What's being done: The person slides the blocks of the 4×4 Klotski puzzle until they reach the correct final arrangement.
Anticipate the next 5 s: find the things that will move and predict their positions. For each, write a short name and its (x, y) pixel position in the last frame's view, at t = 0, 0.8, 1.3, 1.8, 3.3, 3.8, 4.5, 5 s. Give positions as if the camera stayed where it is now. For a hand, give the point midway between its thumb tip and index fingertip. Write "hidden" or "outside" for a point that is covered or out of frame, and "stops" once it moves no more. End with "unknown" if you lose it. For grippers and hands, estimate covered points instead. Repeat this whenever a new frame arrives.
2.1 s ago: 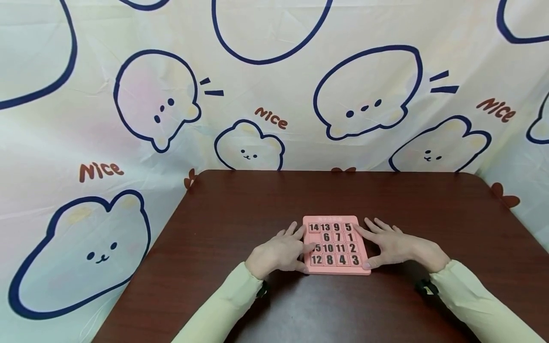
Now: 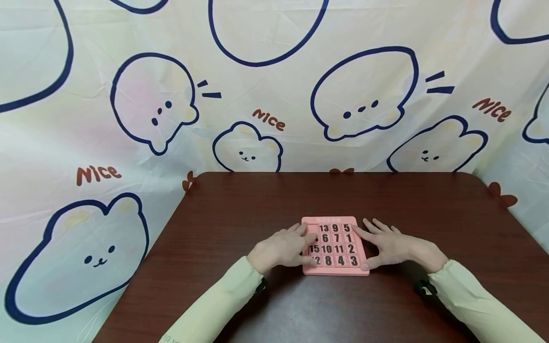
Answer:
pink number 13 tile: (324, 229) (323, 228) (318, 228) (312, 228) stops
left hand: (312, 248) (326, 240) unknown

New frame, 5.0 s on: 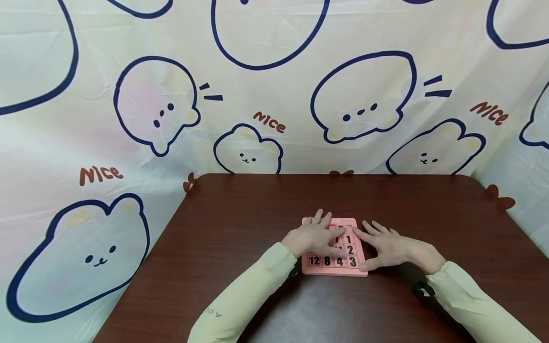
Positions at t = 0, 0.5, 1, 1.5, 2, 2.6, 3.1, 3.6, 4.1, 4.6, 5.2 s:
pink number 1 tile: (348, 240) (348, 240) (348, 240) (348, 238) (347, 229) stops
pink number 2 tile: (351, 250) (351, 250) (351, 250) (351, 250) (351, 250) (351, 250) (350, 248) (348, 239) stops
pink number 3 tile: (353, 262) (353, 262) (353, 262) (353, 262) (353, 262) (353, 262) (353, 262) (353, 262) (353, 262) (351, 257) (350, 251)

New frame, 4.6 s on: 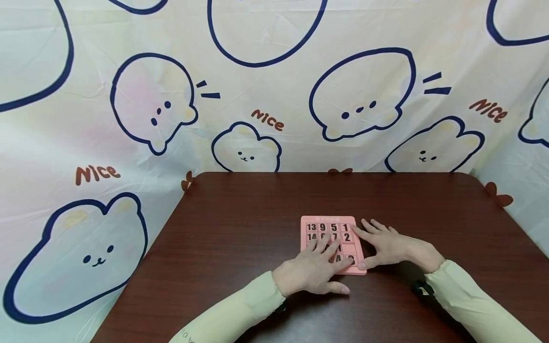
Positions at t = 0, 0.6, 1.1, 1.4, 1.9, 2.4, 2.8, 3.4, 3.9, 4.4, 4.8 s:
pink number 4 tile: (339, 258) (339, 258) (339, 258) (339, 258) (345, 259) (350, 260) stops
pink number 8 tile: (326, 259) (326, 259) (326, 259) (326, 259) (326, 259) (326, 259) (326, 259) (326, 259) (330, 259) (338, 259) (338, 259)

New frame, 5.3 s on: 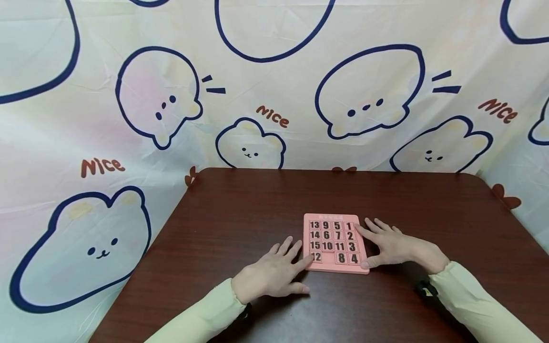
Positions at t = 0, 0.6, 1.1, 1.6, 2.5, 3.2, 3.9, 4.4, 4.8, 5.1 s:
pink number 14 tile: (315, 235) (315, 235) (315, 235) (315, 235) (315, 235) (315, 235) (315, 235) (315, 235) (314, 239) (315, 247)
pink number 12 tile: (316, 257) (317, 257) hidden hidden (328, 259) stops
pink number 15 tile: (316, 246) (316, 246) (316, 246) (316, 246) hidden (316, 250) (315, 259) stops

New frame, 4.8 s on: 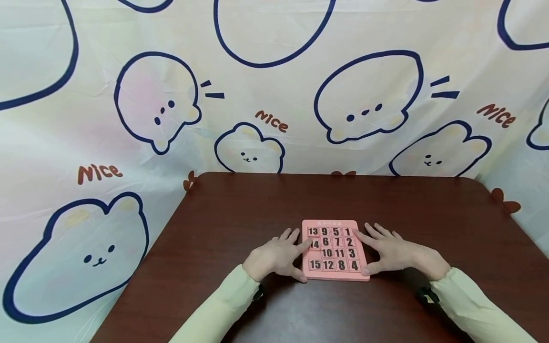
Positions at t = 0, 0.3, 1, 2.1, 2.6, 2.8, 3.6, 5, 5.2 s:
left hand: (306, 260) (306, 265) (307, 245) (306, 263) (311, 254) (316, 244) (314, 244) (335, 242) (333, 242)

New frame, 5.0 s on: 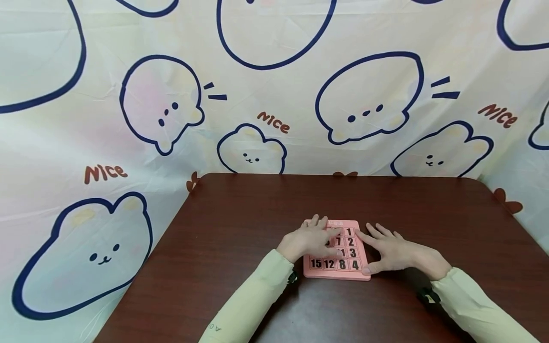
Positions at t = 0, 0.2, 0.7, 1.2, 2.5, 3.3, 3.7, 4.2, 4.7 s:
pink number 1 tile: (349, 232) (349, 232) (349, 232) (349, 232) (338, 231) stops
left hand: (336, 242) (335, 241) (328, 240) (319, 237) (335, 242) (342, 251) (346, 252) (344, 241) (347, 261)

